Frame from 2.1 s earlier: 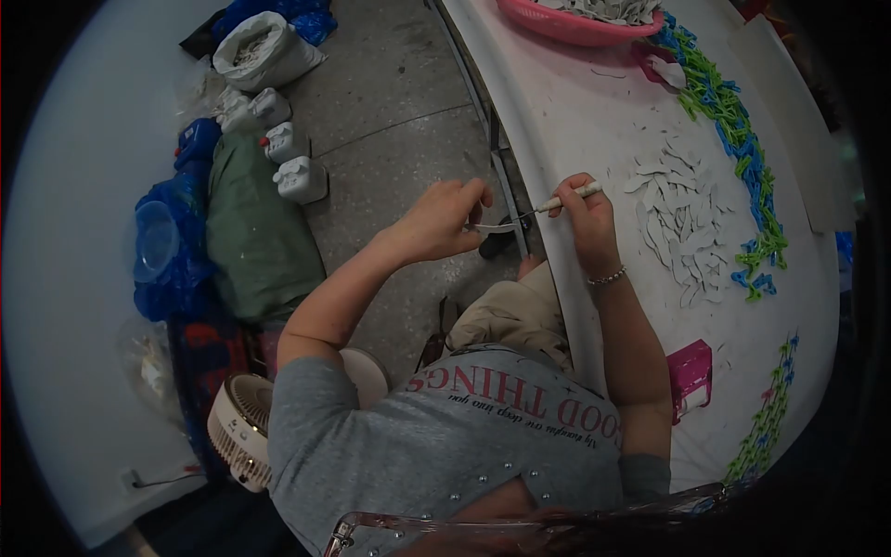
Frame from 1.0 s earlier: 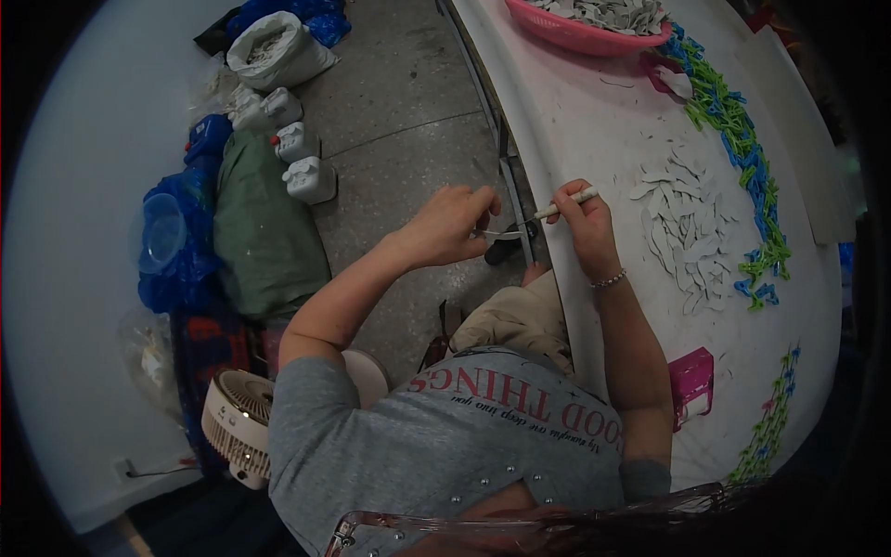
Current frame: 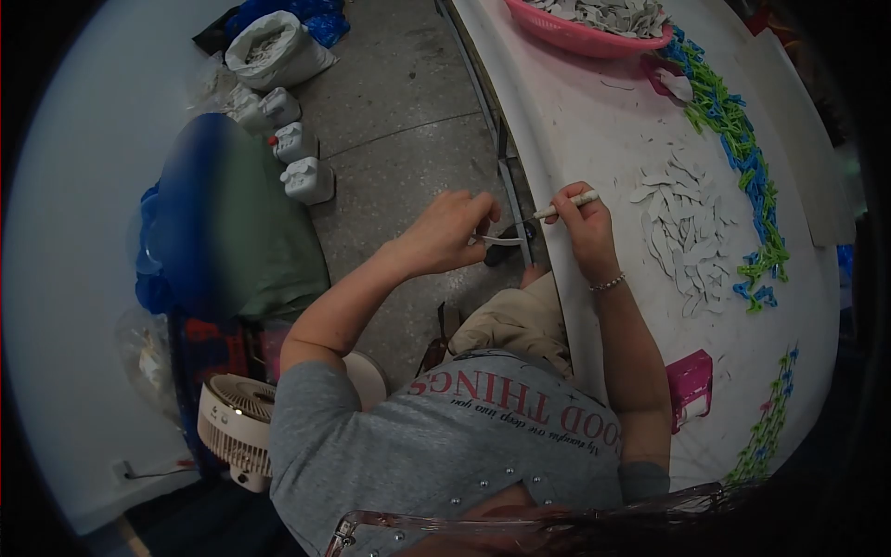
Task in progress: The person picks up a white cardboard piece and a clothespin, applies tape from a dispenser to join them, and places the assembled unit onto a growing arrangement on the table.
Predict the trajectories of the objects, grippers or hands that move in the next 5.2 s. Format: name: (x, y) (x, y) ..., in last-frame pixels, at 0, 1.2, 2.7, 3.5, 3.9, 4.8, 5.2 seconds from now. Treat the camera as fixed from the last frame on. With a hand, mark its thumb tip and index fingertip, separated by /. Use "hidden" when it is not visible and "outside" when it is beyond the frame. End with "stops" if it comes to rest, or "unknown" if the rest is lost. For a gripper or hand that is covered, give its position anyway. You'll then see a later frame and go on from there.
white-handled craft knife: (562, 206) (693, 96) (675, 95) stops
white cardboard piece: hidden (531, 182) (705, 296) (719, 422) (719, 416) hidden hidden
blue clothespin: hidden hidden (741, 289) (702, 439) (707, 432) (698, 511) (702, 509)
right hand: (558, 196)/(557, 201) (691, 94)/(694, 93) (747, 313)/(748, 305) (695, 465)/(705, 468) (702, 456)/(716, 455) (696, 516)/(694, 518) (698, 514)/(698, 516)

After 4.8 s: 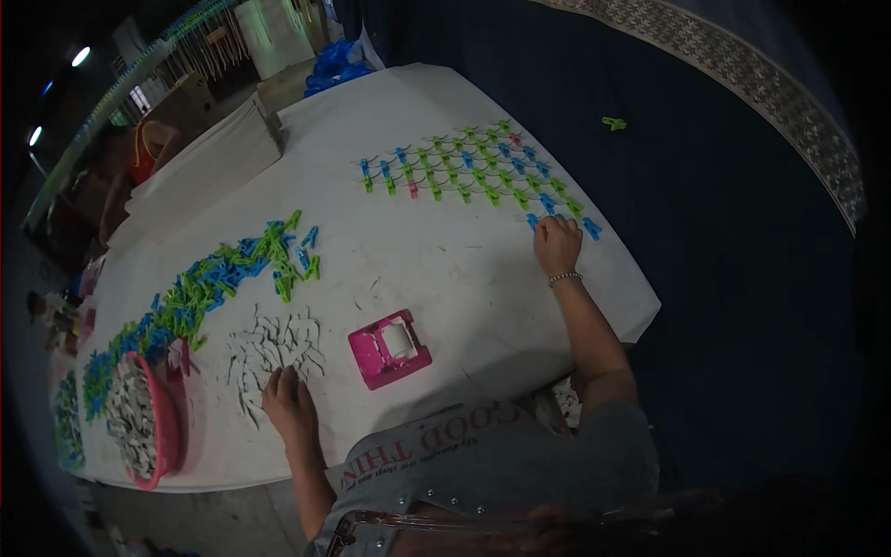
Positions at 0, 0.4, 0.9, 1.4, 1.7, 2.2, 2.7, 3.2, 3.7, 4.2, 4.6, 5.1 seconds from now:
white cardboard piece: hidden hidden (274, 357) (350, 337) (363, 324) (373, 335) (401, 332) (392, 320) (382, 332) (400, 339) (401, 322) (323, 312)
left hand: (300, 387)/(287, 370) (287, 384)/(282, 371) (276, 365)/(271, 360) (326, 332)/(326, 328) (346, 322)/(345, 313) (363, 333)/(360, 331) (383, 348)/(377, 343) (390, 344)/(382, 341) (375, 336)/(366, 319) (385, 351)/(377, 339) (395, 346)/(390, 329) (336, 330)/(317, 316)
right hand: (539, 227)/(541, 227) (538, 222)/(539, 221) (490, 239)/(492, 232) (367, 330)/(359, 336) (382, 329)/(380, 324) (393, 336)/(389, 330) (412, 327)/(407, 320) (401, 335)/(389, 306) (398, 341)/(385, 319) (418, 336)/(402, 320) (413, 317)/(389, 298) (326, 293)/(316, 277)

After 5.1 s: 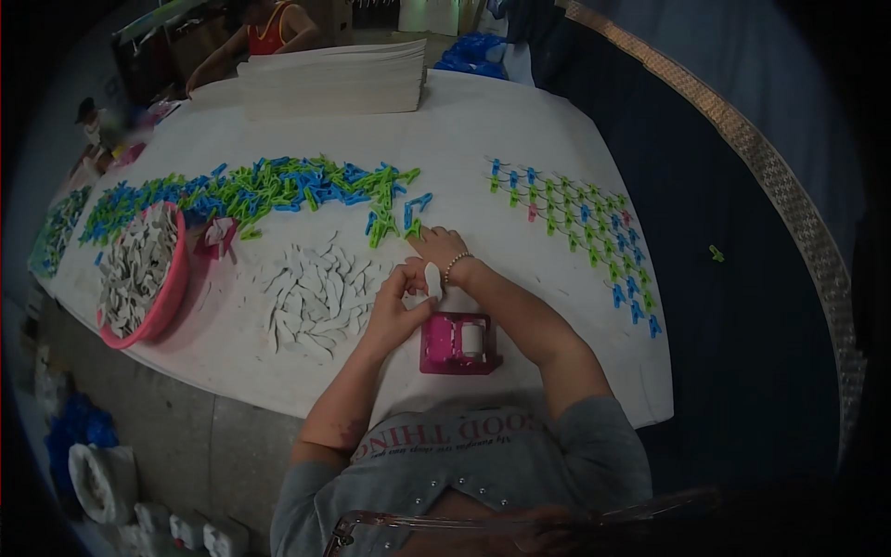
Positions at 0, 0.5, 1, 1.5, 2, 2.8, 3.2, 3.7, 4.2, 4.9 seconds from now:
white cardboard piece: (433, 281) (437, 289) (453, 307) (468, 311) hidden hidden hidden hidden hidden hidden
green clothespin: (414, 230) (480, 277) (470, 319) (481, 324) (604, 281) stops
white cardboard piece: hidden hidden hidden hidden hidden hidden (409, 269) (449, 303) (471, 321) (466, 330)
left hand: (435, 304)/(425, 282) (436, 311)/(432, 284) (446, 328)/(447, 298) (454, 336)/(457, 296) (405, 297)/(402, 275) (365, 301)/(360, 294) (409, 266)/(402, 261) (451, 280)/(444, 274) (465, 304)/(468, 304) (459, 330)/(457, 324)
right hand: (419, 260)/(415, 241) (492, 290)/(499, 277) (487, 330)/(493, 313) (502, 322)/(501, 323) (603, 287)/(605, 290) (549, 300)/(554, 298) (514, 307)/(518, 303) (458, 320)/(459, 308) (488, 329)/(482, 324) (484, 339)/(483, 333)

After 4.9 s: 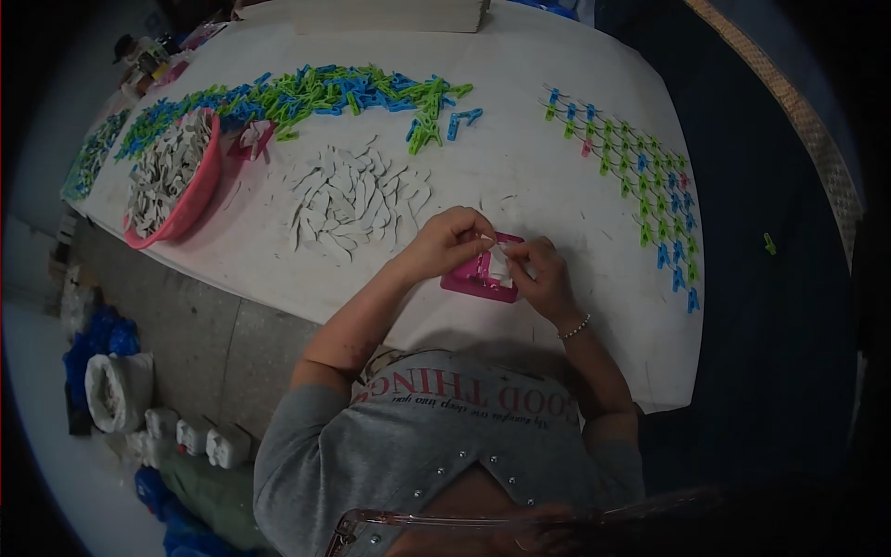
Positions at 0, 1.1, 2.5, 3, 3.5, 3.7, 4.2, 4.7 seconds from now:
white cardboard piece: (496, 248) (509, 244) (468, 184) (461, 178) (465, 186) (473, 202) (484, 215) (542, 211)
blue clothespin: (452, 127) (452, 127) (452, 127) (452, 132) (518, 190) (528, 214) (502, 229) (550, 226)
left hand: (488, 246)/(487, 239) (496, 255)/(498, 234) (461, 209)/(455, 185) (459, 210)/(451, 185) (462, 214)/(461, 186) (470, 227)/(470, 197) (478, 240)/(478, 209) (479, 240)/(480, 183)
right hand: (513, 262)/(514, 255) (509, 264)/(515, 235) (475, 157)/(476, 143) (453, 129)/(460, 127) (533, 198)/(538, 192) (545, 225)/(556, 215) (518, 242)/(531, 227) (564, 239)/(563, 241)

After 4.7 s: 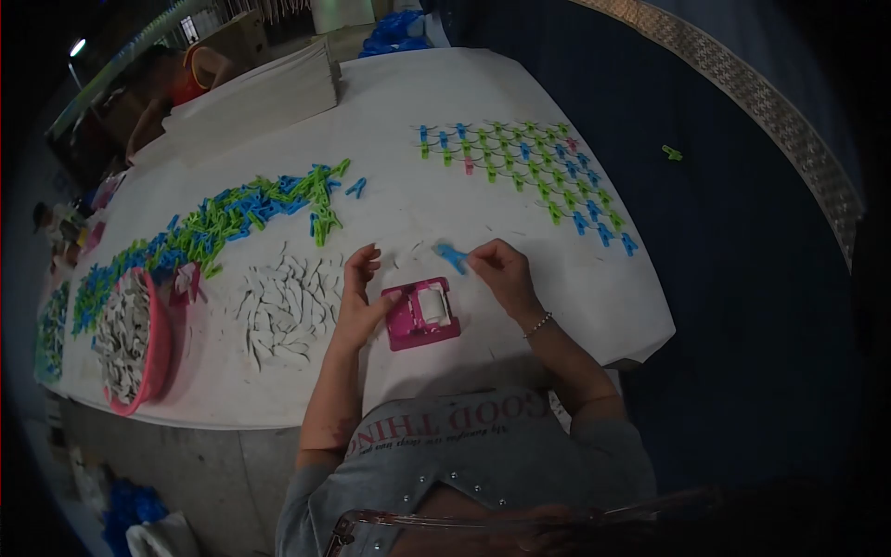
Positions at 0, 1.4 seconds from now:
blue clothespin: (452, 256) (536, 203)
left hand: (398, 298)/(378, 250) (323, 277)/(320, 270)

